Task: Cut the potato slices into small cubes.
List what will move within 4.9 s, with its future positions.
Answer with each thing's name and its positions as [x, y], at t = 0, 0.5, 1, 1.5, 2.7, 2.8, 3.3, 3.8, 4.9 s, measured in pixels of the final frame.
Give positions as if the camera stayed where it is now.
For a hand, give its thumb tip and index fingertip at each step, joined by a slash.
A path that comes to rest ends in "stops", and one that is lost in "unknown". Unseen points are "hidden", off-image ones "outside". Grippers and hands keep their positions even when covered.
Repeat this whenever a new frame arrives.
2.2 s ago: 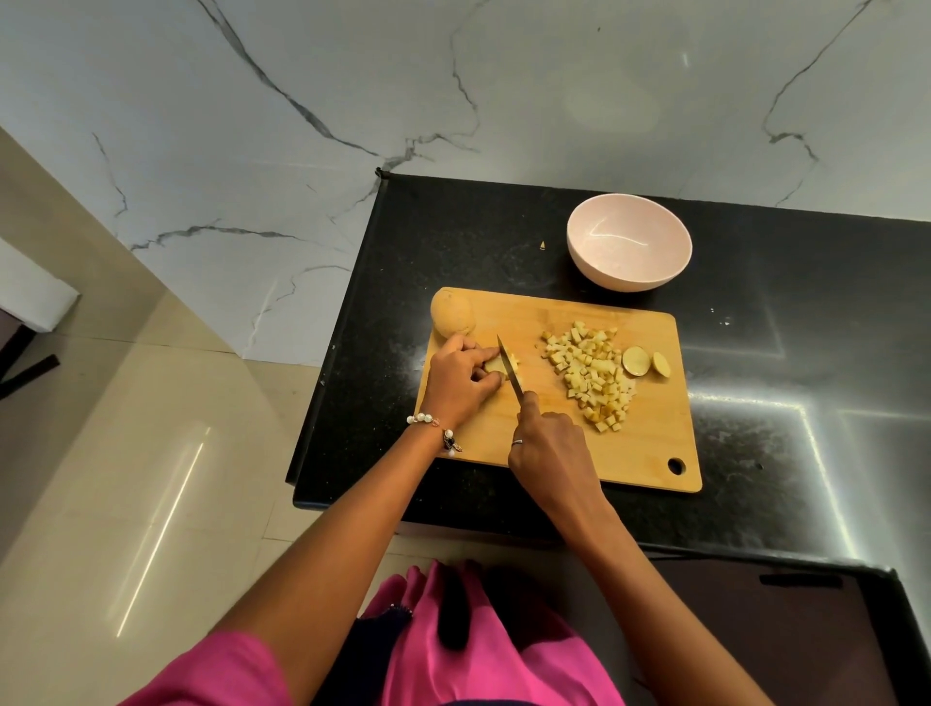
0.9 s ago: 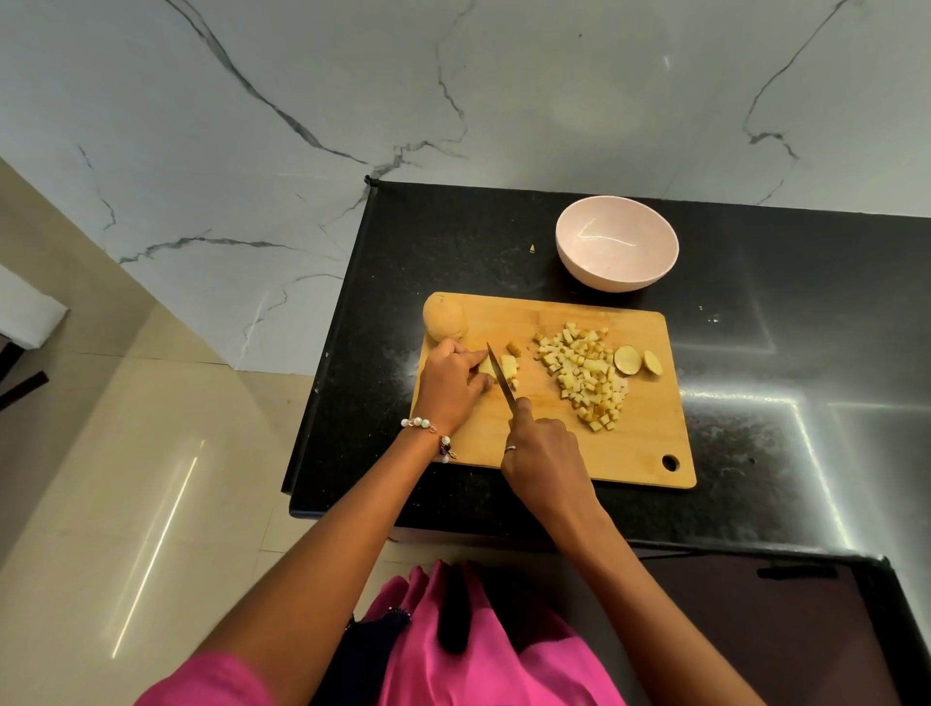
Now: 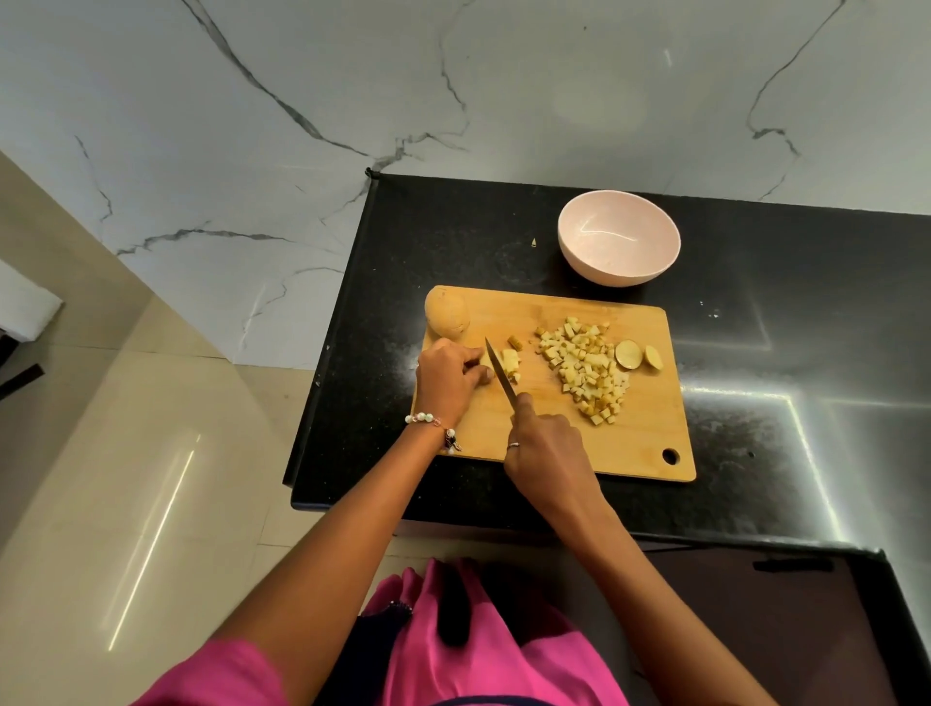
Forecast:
small knife with yellow handle: [505, 381] [502, 382] [512, 404] [510, 379] [577, 386] [592, 380] [687, 380] [678, 376] [536, 380]
round potato slice: [628, 354] [628, 354] [628, 354] [628, 354] [628, 354] [628, 354] [630, 348] [632, 341] [509, 366]
left hand: [492, 369]/[478, 347] [485, 364]/[478, 350] [486, 366]/[478, 349] [451, 352]/[455, 340] [473, 361]/[479, 342] [489, 353]/[497, 336] [638, 362]/[641, 329] [641, 334]/[637, 328] [520, 375]/[504, 345]
right hand: [522, 420]/[523, 375] [519, 418]/[518, 372] [529, 449]/[532, 399] [527, 423]/[529, 377] [593, 413]/[594, 386] [608, 405]/[603, 384] [698, 398]/[689, 380] [690, 392]/[683, 376] [547, 414]/[552, 375]

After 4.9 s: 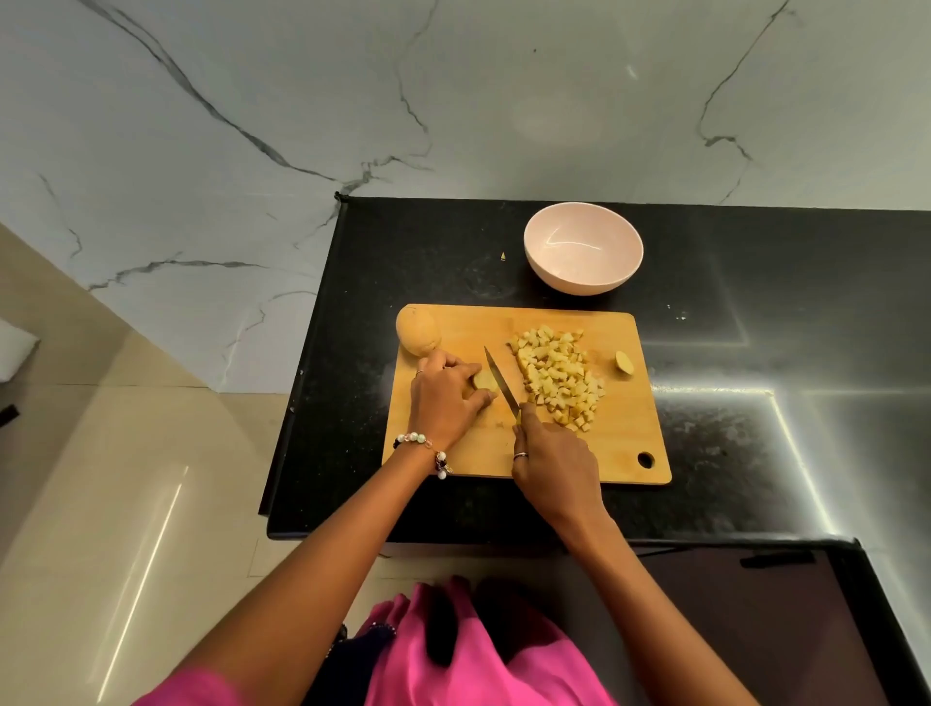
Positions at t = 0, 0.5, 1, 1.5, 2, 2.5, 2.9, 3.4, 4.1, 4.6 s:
small knife with yellow handle: [508, 393] [500, 391] [507, 397] [499, 398] [499, 397] [497, 410] [493, 397] [498, 416] [485, 397] [531, 397]
left hand: [493, 388]/[476, 359] [493, 387]/[480, 358] [493, 387]/[479, 358] [492, 387]/[480, 359] [489, 390]/[472, 361] [489, 388]/[472, 361] [479, 389]/[465, 365] [480, 385]/[467, 365] [478, 385]/[465, 374] [466, 385]/[499, 366]
right hand: [520, 425]/[523, 387] [518, 433]/[517, 386] [523, 462]/[525, 417] [515, 440]/[513, 391] [513, 435]/[514, 389] [517, 459]/[514, 407] [508, 436]/[507, 386] [518, 502]/[520, 450] [500, 439]/[499, 390] [543, 419]/[539, 405]

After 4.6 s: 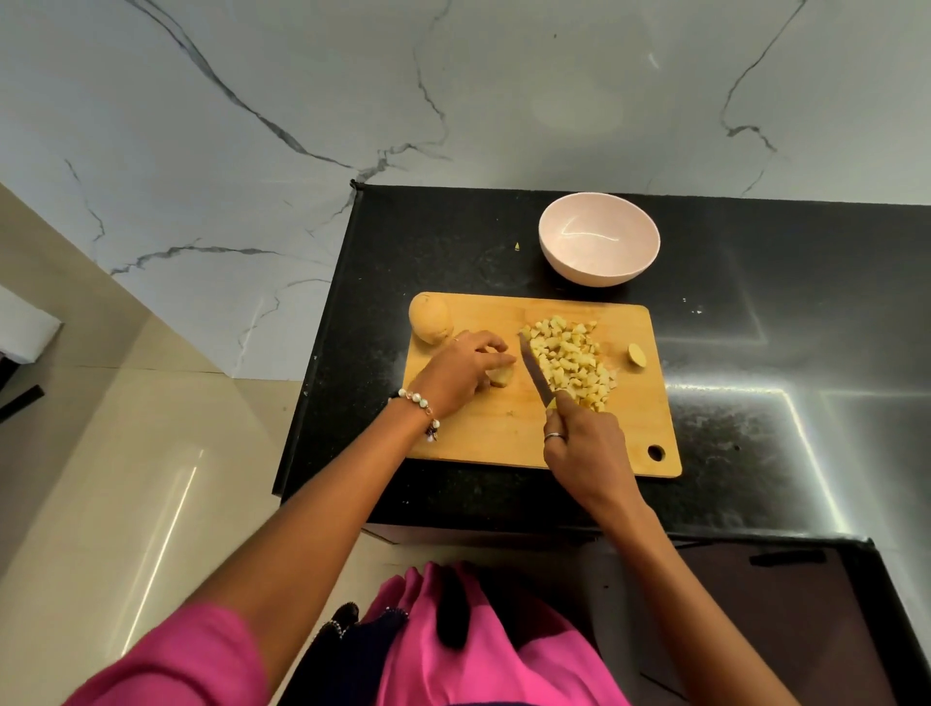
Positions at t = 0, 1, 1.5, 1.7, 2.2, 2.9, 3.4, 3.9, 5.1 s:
small knife with yellow handle: [543, 386] [523, 384] [508, 381] [520, 407] [502, 379] [495, 379] [500, 390] [493, 383] [538, 379]
round potato slice: [500, 373] [495, 369] [492, 370] [494, 369] [496, 370] [495, 371] [496, 371] [497, 371] [538, 358]
left hand: [478, 373]/[511, 355] [501, 375]/[490, 347] [504, 375]/[491, 352] [504, 376]/[489, 352] [497, 374]/[486, 354] [490, 375]/[479, 356] [488, 375]/[476, 357] [485, 372]/[478, 362] [453, 356]/[459, 350]
right hand: [554, 408]/[550, 394] [532, 414]/[537, 373] [529, 448]/[530, 403] [532, 458]/[535, 410] [519, 423]/[520, 374] [512, 419]/[511, 371] [513, 426]/[515, 377] [508, 418]/[508, 370] [550, 412]/[550, 368]

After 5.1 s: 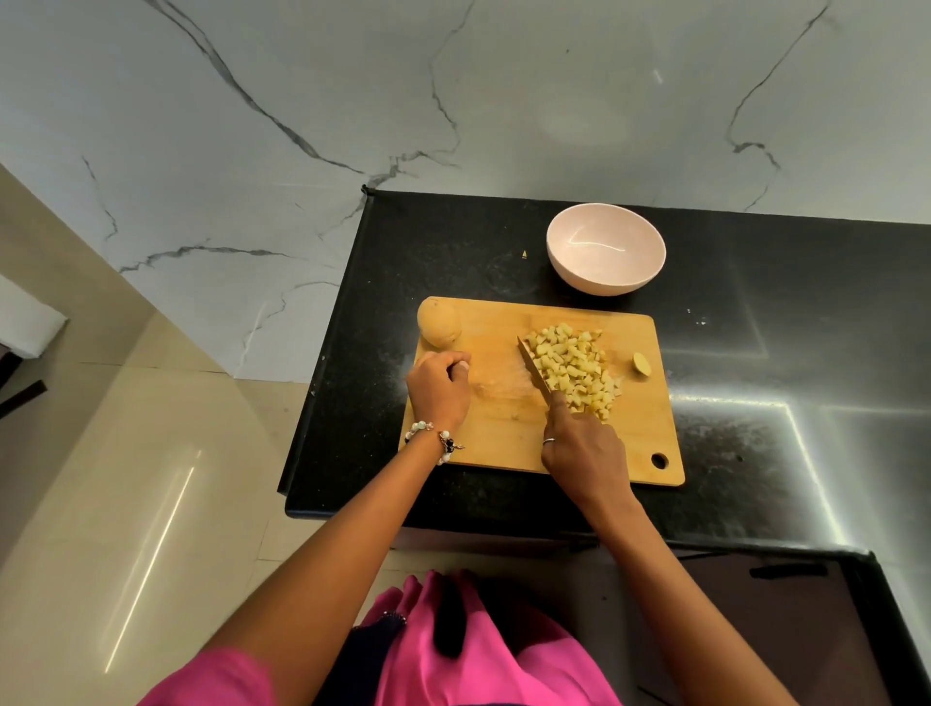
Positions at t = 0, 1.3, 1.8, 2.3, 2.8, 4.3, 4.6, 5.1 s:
small knife with yellow handle: [544, 384] [707, 398] [638, 381] [534, 384] [522, 384] [515, 383] [512, 382] [505, 377]
small potato end slice: [642, 364] hidden [546, 342] [500, 364] stops
left hand: [460, 360]/[466, 354] [644, 365]/[641, 358] [555, 337]/[550, 328] [504, 370]/[501, 345] [503, 368]/[498, 352] [501, 370]/[495, 359] stops
right hand: [555, 417]/[556, 374] [713, 406]/[689, 405] [649, 393]/[647, 379] [545, 409]/[544, 384] [528, 409]/[531, 376] [526, 426]/[533, 379] [524, 421]/[528, 373] [523, 423]/[525, 375]

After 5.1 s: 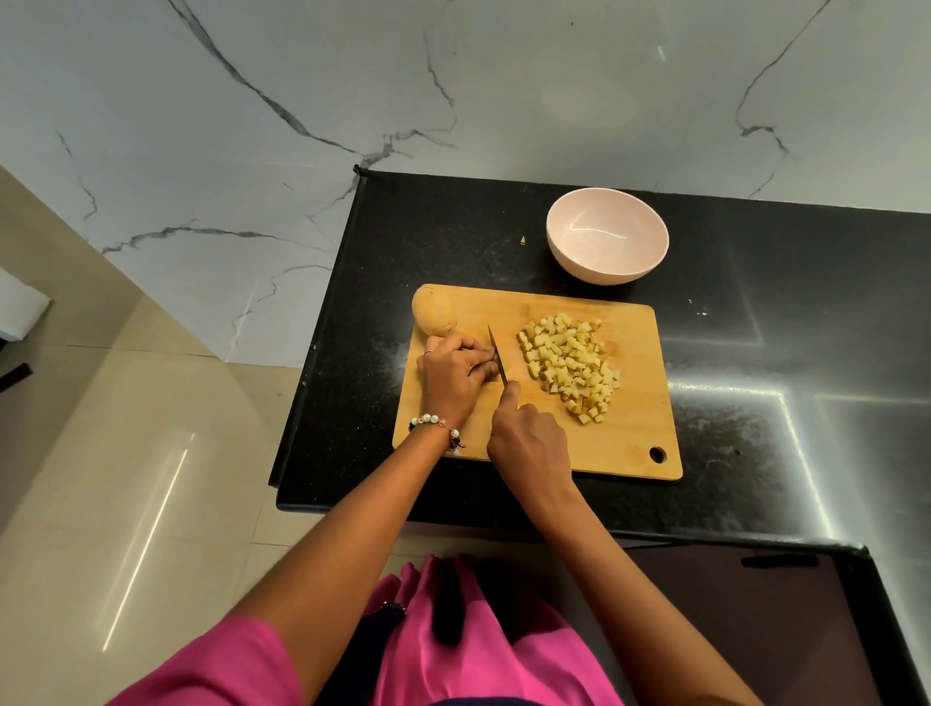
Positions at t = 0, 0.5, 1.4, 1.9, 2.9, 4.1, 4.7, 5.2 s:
small knife with yellow handle: [502, 370] [510, 390] [501, 385] [501, 379] [530, 377] [510, 378] [512, 384] [500, 374]
right hand: [520, 417]/[522, 368] [524, 432]/[529, 378] [511, 431]/[514, 379] [515, 419]/[521, 371] [536, 405]/[539, 376] [520, 411]/[524, 371] [521, 420]/[526, 375] [510, 409]/[515, 368]

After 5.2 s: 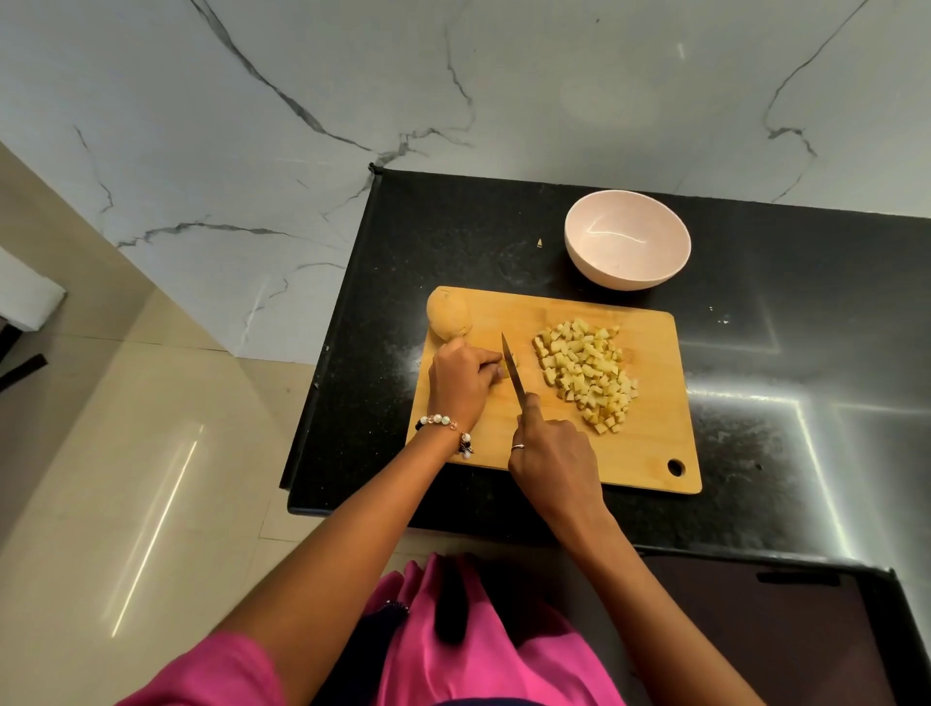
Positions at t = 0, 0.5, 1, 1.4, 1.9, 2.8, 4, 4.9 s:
small knife with yellow handle: [516, 381] [512, 395] [512, 384] [506, 387] [515, 389] [503, 382] [541, 389] [617, 389]
small potato end slice: [505, 367] [508, 363] [507, 365] [507, 365] [510, 364] [512, 363] [546, 365] hidden
left hand: [501, 364]/[495, 350] [502, 369]/[493, 356] [497, 368]/[490, 355] [499, 369]/[490, 360] [493, 369]/[485, 352] [494, 368]/[489, 360] [465, 349]/[473, 348] [527, 376]/[592, 346]
right hand: [526, 417]/[531, 375] [533, 489]/[534, 433] [521, 423]/[528, 374] [518, 438]/[522, 387] [524, 427]/[533, 379] [517, 429]/[519, 380] [547, 430]/[559, 381] [651, 441]/[633, 394]

